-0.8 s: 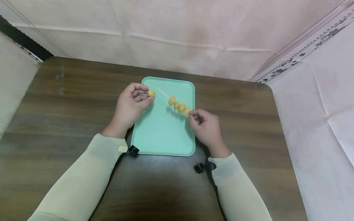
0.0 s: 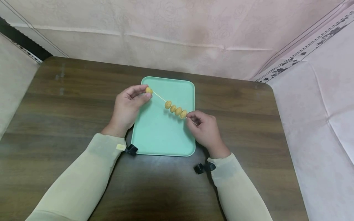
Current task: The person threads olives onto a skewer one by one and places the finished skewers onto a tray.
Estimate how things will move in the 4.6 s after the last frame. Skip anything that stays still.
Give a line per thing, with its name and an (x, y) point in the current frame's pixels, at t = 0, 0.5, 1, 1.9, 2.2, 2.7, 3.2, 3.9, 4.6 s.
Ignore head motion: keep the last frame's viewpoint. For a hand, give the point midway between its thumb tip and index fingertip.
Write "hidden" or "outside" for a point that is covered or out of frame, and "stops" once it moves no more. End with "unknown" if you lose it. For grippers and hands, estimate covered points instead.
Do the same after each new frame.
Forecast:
yellow olive: (149, 90) (148, 90) (149, 93) (160, 101) (161, 101) (161, 101) (162, 103) (180, 94) (181, 92)
wooden skewer with yellow olives: (173, 109) (173, 109) (172, 110) (171, 110) (171, 110) (170, 109) (169, 113) (183, 103) (182, 102)
left hand: (149, 90) (148, 90) (149, 93) (161, 102) (161, 102) (160, 102) (161, 104) (161, 104) (162, 107)
right hand: (186, 118) (186, 118) (184, 119) (183, 119) (183, 119) (183, 120) (179, 128) (189, 120) (184, 120)

